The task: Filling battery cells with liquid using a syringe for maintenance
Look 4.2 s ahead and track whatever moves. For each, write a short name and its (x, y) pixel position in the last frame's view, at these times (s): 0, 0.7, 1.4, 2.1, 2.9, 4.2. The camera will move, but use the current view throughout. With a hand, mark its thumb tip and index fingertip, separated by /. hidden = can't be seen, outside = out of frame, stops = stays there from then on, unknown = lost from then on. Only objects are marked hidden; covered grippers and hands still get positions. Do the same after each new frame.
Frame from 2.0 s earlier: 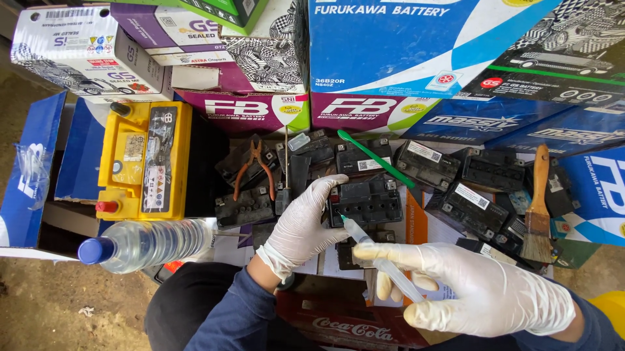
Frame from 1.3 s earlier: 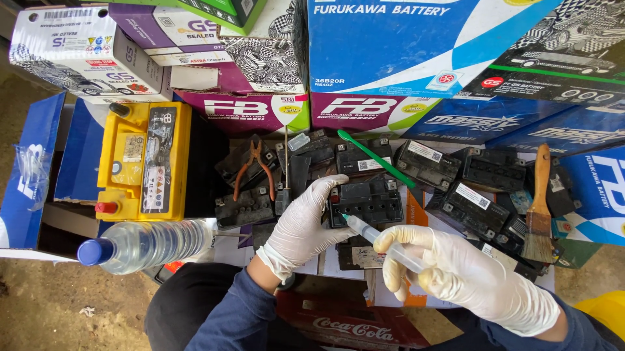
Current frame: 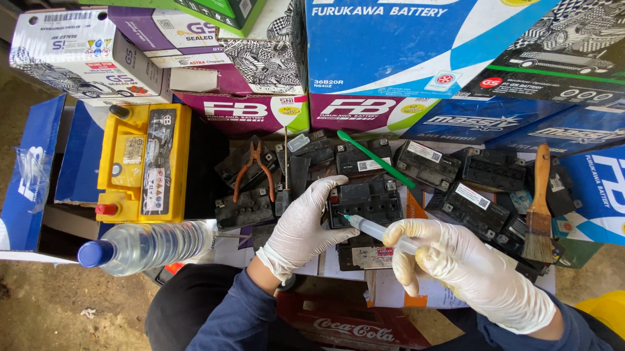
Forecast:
clear plastic syringe with green needle hub: (383, 234) (382, 229) (505, 250) outside outside outside
left hand: (356, 231)/(347, 180) (357, 233)/(347, 180) (374, 251)/(350, 185) outside outside outside
right hand: (421, 250)/(384, 246) (413, 236)/(392, 243) (506, 307)/(496, 271) outside outside outside

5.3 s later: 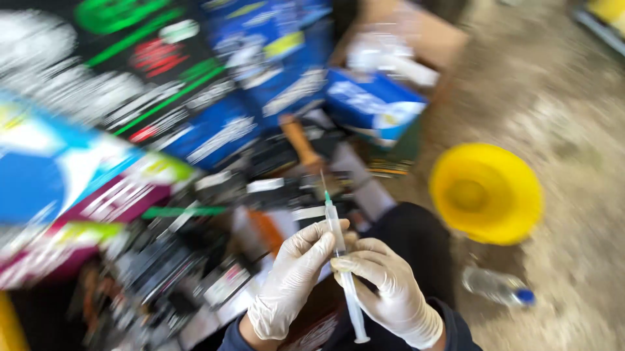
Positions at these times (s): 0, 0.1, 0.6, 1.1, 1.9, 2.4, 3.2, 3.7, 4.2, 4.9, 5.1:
clear plastic syringe with green needle hub: (342, 258) (290, 274) (213, 322) (166, 336) (177, 325) (141, 330) (130, 328) (127, 325) (137, 319) stops
left hand: (333, 237)/(347, 224) (275, 257)/(292, 242) (143, 332)/(163, 316) (118, 336)/(137, 330) (111, 332)/(132, 317) (114, 325)/(134, 311) (122, 316)/(137, 307) (113, 317)/(130, 307) (125, 312)/(144, 298) stops
right hand: (339, 272)/(335, 264) (294, 293)/(280, 284) (245, 306)/(248, 327) (202, 345)/(193, 323) (220, 314)/(213, 304) (140, 346)/(170, 312) outside/(146, 312) outside/(149, 307) (121, 343)/(149, 307) (123, 341)/(143, 308) (124, 338)/(140, 310)

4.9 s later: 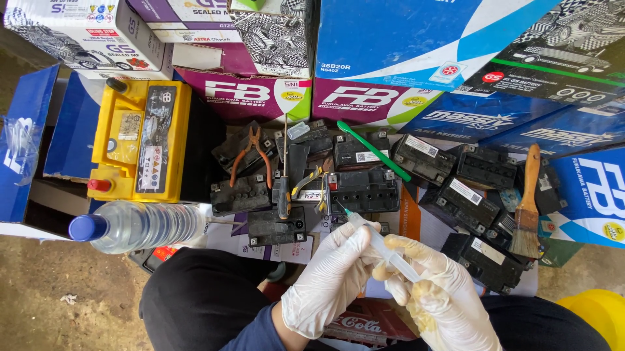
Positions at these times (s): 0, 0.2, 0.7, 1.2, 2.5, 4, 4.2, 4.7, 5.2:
clear plastic syringe with green needle hub: (383, 249) (382, 248) (380, 246) (380, 243) outside outside outside outside outside
left hand: (366, 231)/(380, 230) (366, 232)/(380, 231) (366, 232)/(380, 231) (368, 233)/(381, 230) outside outside outside outside outside
right hand: (425, 287)/(387, 242) (423, 283)/(387, 243) (418, 277)/(388, 245) (403, 265)/(387, 247) outside outside/(602, 348) outside/(599, 346) outside/(606, 347) outside/(609, 348)

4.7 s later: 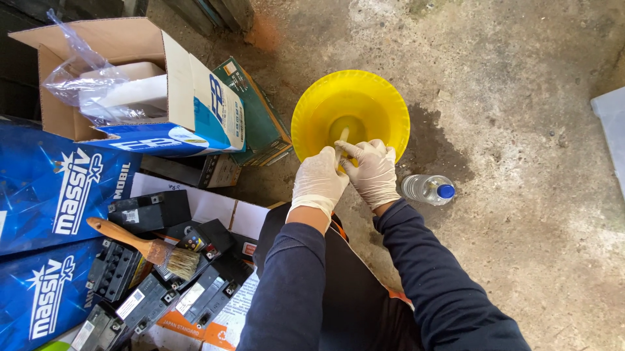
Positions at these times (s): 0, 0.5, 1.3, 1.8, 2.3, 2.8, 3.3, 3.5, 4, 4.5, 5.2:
clear plastic syringe with green needle hub: (341, 146) (340, 146) (339, 148) (340, 148) (339, 147) (338, 144) (339, 149) (339, 154) (299, 213) outside outside
left hand: (339, 170)/(332, 168) (337, 173)/(330, 170) (337, 173)/(330, 171) (337, 171)/(329, 171) (338, 170)/(330, 169) (337, 170)/(332, 167) (336, 174)/(329, 173) (340, 183)/(331, 182) (242, 226)/(245, 206) outside outside
right hand: (340, 159)/(338, 147) (341, 158)/(338, 145) (339, 158)/(338, 146) (340, 159)/(339, 148) (339, 159)/(338, 148) (336, 157)/(336, 147) (338, 161)/(335, 149) (341, 166)/(336, 151) (297, 219)/(287, 202) outside outside

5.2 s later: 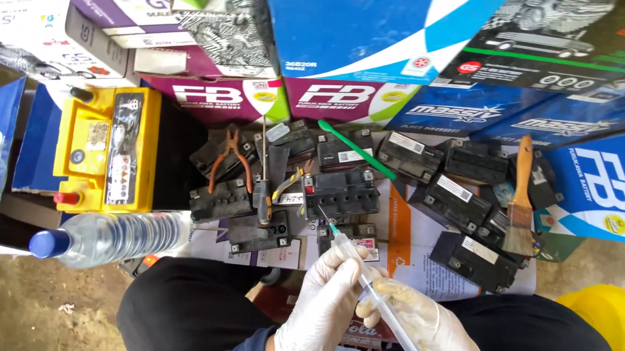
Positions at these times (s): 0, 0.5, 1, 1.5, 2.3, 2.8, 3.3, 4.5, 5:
clear plastic syringe with green needle hub: (366, 279) (361, 278) (359, 273) (360, 269) (360, 267) (359, 266) (362, 248) (347, 120) (341, 118)
left hand: (354, 264)/(368, 253) (344, 253)/(362, 245) (339, 248)/(358, 246) (339, 242)/(360, 240) (338, 241)/(361, 238) (335, 240)/(361, 238) (342, 233)/(363, 231) (315, 224)/(313, 164) (308, 179)/(316, 140)
right hand: (394, 304)/(366, 284) (385, 296)/(362, 273) (390, 290)/(366, 264) (393, 286)/(368, 261) (391, 279)/(364, 257) (387, 279)/(359, 255) (380, 278)/(374, 237) (374, 98)/(346, 94) (370, 92)/(336, 108)

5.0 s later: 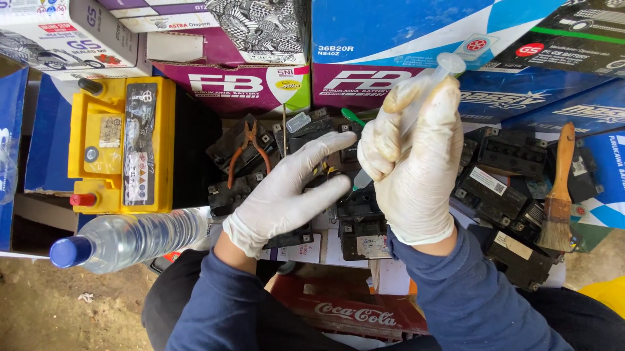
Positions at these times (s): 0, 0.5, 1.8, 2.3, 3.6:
clear plastic syringe with green needle hub: (405, 122) (410, 122) (396, 122) (404, 124) (391, 133)
left hand: (346, 184)/(352, 138) (372, 181)/(386, 159) (367, 182)/(383, 164) (367, 184)/(382, 164) (357, 192)/(371, 178)
right hand: (450, 93)/(396, 109) (451, 94)/(396, 104) (443, 59)/(405, 58) (459, 66)/(440, 50) (430, 81)/(407, 78)

